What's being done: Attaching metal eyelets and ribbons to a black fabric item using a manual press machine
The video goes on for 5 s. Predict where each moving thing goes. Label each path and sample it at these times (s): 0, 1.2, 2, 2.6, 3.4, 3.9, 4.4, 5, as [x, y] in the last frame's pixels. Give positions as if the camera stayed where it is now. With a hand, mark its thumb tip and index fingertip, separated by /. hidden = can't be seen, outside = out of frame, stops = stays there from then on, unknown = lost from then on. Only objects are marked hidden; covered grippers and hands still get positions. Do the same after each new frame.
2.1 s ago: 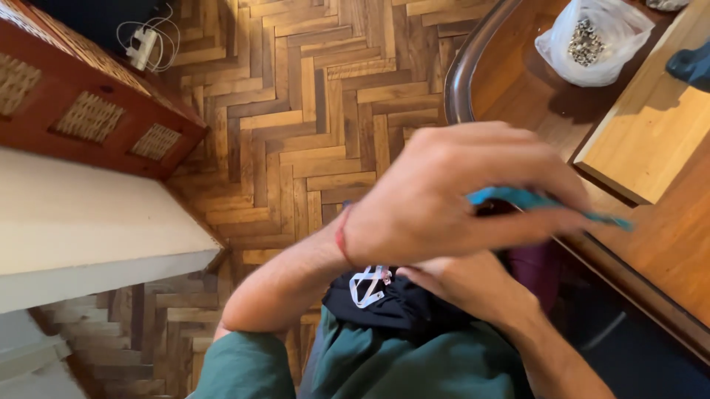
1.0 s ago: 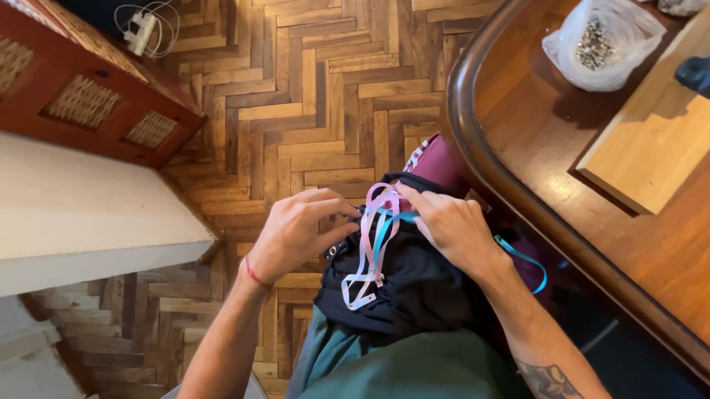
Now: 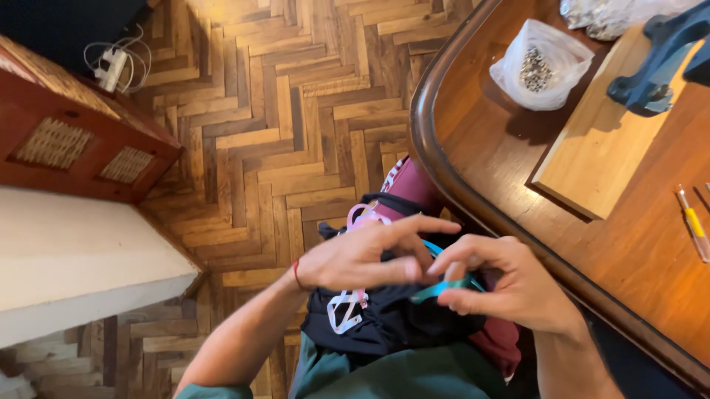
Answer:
turquoise ribbon: [435, 288] [529, 204] [525, 243] [517, 249] [503, 175] [505, 173] [498, 245] [504, 251]
left hand: [423, 274]/[456, 228] [664, 154]/[670, 155] [646, 167]/[654, 151] [649, 161]/[640, 160] [661, 94]/[645, 102] [660, 98]/[648, 91] [655, 101]/[661, 80] [650, 110]/[642, 97]
right hand: [440, 293]/[431, 272] [620, 173]/[630, 173] [630, 169]/[632, 163] [676, 147]/[663, 154] [671, 88]/[678, 96] [661, 91]/[672, 97] [657, 97]/[680, 89] [668, 86]/[689, 79]

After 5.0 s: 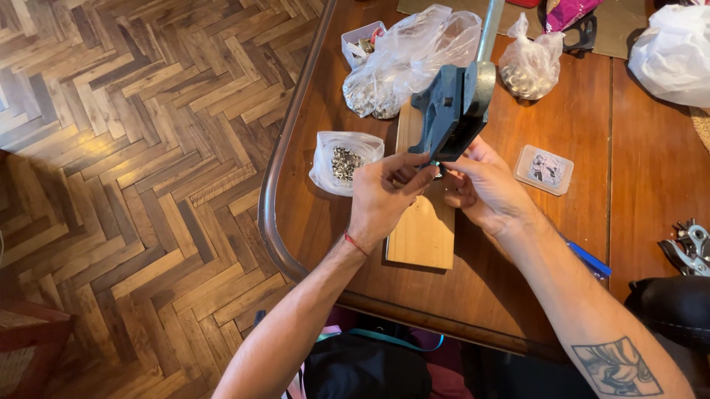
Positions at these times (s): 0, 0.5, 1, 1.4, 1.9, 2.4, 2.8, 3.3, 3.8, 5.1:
turquoise ribbon: [383, 337] [376, 340] [367, 339] [356, 263] [348, 271] [345, 273] [348, 351] [359, 349] [366, 254] [368, 258]
metal lever of the blue hand press: [489, 29] [489, 29] [501, 17] [532, 136] [476, 192] [492, 178] outside [495, 10] stops
left hand: [435, 172]/[427, 160] [434, 167]/[428, 159] [437, 169]/[429, 150] [434, 168]/[429, 157] [430, 169]/[426, 158] [426, 170]/[422, 157] [430, 173]/[414, 168] [431, 174]/[428, 175] [432, 156]/[432, 162] [418, 170]/[423, 158]
right hand: [434, 152]/[446, 141] outside outside outside/[672, 203] [630, 353]/[593, 324] outside/[584, 297] outside [437, 178]/[447, 163] [425, 172]/[444, 172] [444, 163]/[441, 160]

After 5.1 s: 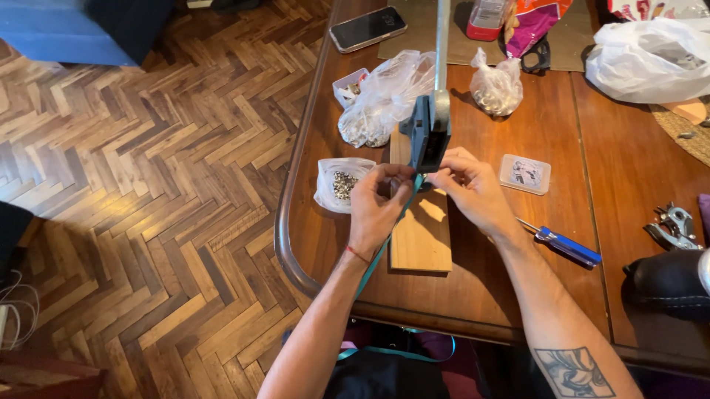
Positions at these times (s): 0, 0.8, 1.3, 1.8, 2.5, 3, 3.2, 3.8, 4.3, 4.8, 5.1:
turquoise ribbon: [374, 266] [368, 269] [369, 269] [389, 347] [403, 220] [457, 329] [452, 363] [438, 386] [429, 376] stops
small cylindrical metal die: hidden hidden hidden hidden [430, 201] [462, 340] [456, 375] [442, 395] [431, 384] stops
left hand: [408, 183]/[411, 173] [417, 179]/[413, 167] [416, 178]/[411, 169] [420, 184]/[415, 175] [423, 198]/[421, 199] [439, 345]/[440, 320] [433, 373]/[432, 352] outside/[423, 367] outside/[409, 369] [394, 392]/[412, 369] outside/[408, 370]
right hand: [429, 175]/[427, 173] [427, 182]/[411, 167] [425, 179]/[406, 170] [429, 179]/[428, 177] [428, 206]/[433, 195] [477, 344]/[466, 324] [475, 377]/[460, 359] [464, 398]/[453, 369] [446, 384]/[439, 359] [442, 379]/[439, 370] [441, 379]/[437, 371]

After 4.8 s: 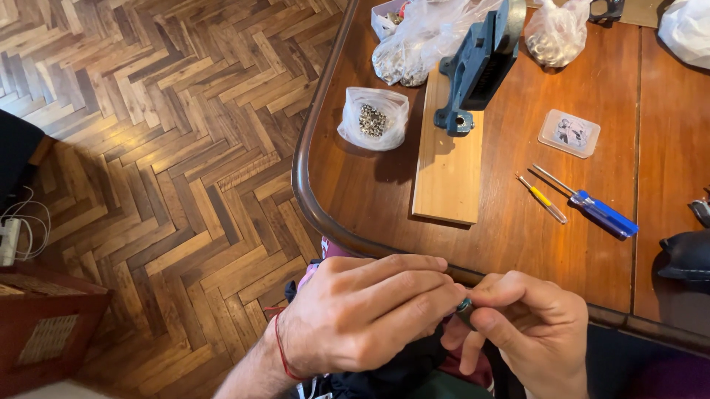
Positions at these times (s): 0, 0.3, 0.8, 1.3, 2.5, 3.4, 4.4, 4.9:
turquoise ribbon: [464, 306] [462, 304] [462, 305] [457, 329] [436, 309] [450, 319] [427, 317] [423, 288]
small cylindrical metal die: [466, 311] [465, 311] [465, 305] hidden [464, 332] [462, 320] [458, 329] [466, 316]
left hand: [440, 308]/[457, 292] [456, 321]/[451, 293] [456, 320]/[467, 285] [433, 329]/[447, 330] [442, 330]/[448, 326] [451, 322]/[459, 290] [444, 329]/[446, 322] [465, 332]/[448, 312]
right hand: [475, 314]/[470, 306] [471, 315]/[467, 307] [478, 307]/[464, 297] [475, 326]/[456, 314] [469, 345]/[458, 318] [472, 332]/[459, 309] [458, 342]/[457, 317] [461, 330]/[463, 303]

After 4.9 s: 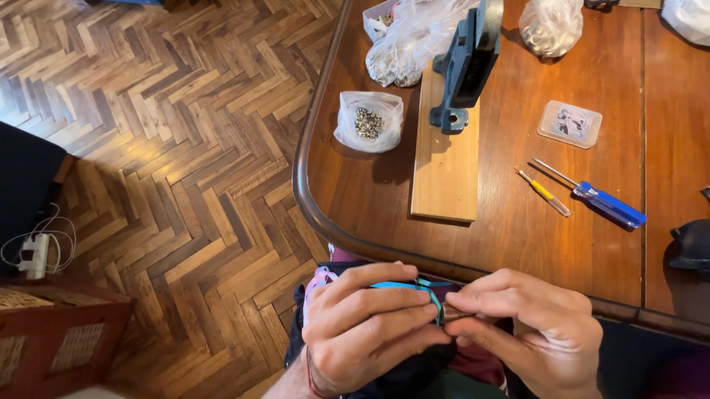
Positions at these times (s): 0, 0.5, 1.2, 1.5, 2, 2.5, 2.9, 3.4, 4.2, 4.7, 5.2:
turquoise ribbon: [408, 287] [414, 292] [429, 294] [422, 303] [437, 323] [432, 328] [427, 322] [432, 316] [426, 292] [424, 293] [389, 279]
small cylindrical metal die: [454, 314] [451, 317] [448, 309] [454, 315] [446, 320] [443, 322] [442, 322] [444, 320] [434, 311] [430, 316] [430, 305]
left hand: [449, 329]/[430, 311] [427, 319]/[431, 310] [428, 305]/[422, 304] [417, 312]/[441, 274] [439, 336]/[427, 316] [430, 332]/[429, 306] [433, 329]/[429, 310] [427, 318]/[433, 299] [433, 328]/[420, 301] [438, 328]/[414, 309] [443, 344]/[425, 330]
right hand: [450, 328]/[449, 301] [443, 336]/[450, 308] [440, 327]/[449, 307] [453, 330]/[455, 309] [444, 336]/[449, 316] [437, 333]/[442, 316] [438, 342]/[449, 316] [435, 344]/[446, 310] [436, 322]/[425, 304] [435, 326]/[422, 311] [441, 307]/[431, 289]

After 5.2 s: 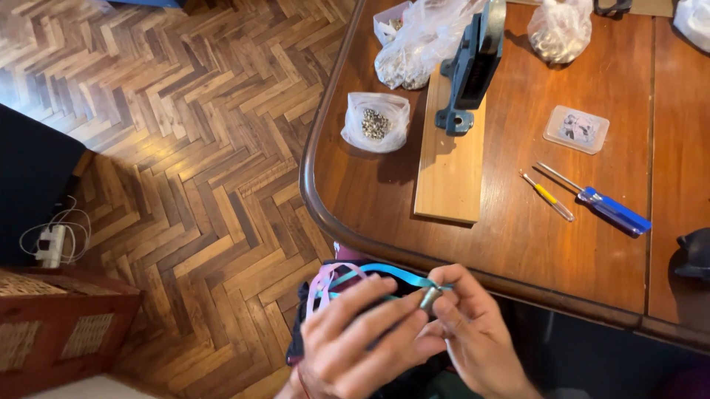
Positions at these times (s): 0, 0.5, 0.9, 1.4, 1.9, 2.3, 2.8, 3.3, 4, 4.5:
turquoise ribbon: [390, 272] [370, 310] [358, 342] [369, 357] [367, 366] [360, 381] [371, 379] [371, 380] [374, 383] [373, 387]
small cylindrical metal die: [429, 299] [375, 392] hidden hidden hidden outside outside outside outside outside
left hand: [439, 335]/[423, 320] outside/[369, 384] outside outside outside outside outside outside outside outside
right hand: [441, 303]/[432, 286] outside outside outside outside outside outside outside outside outside

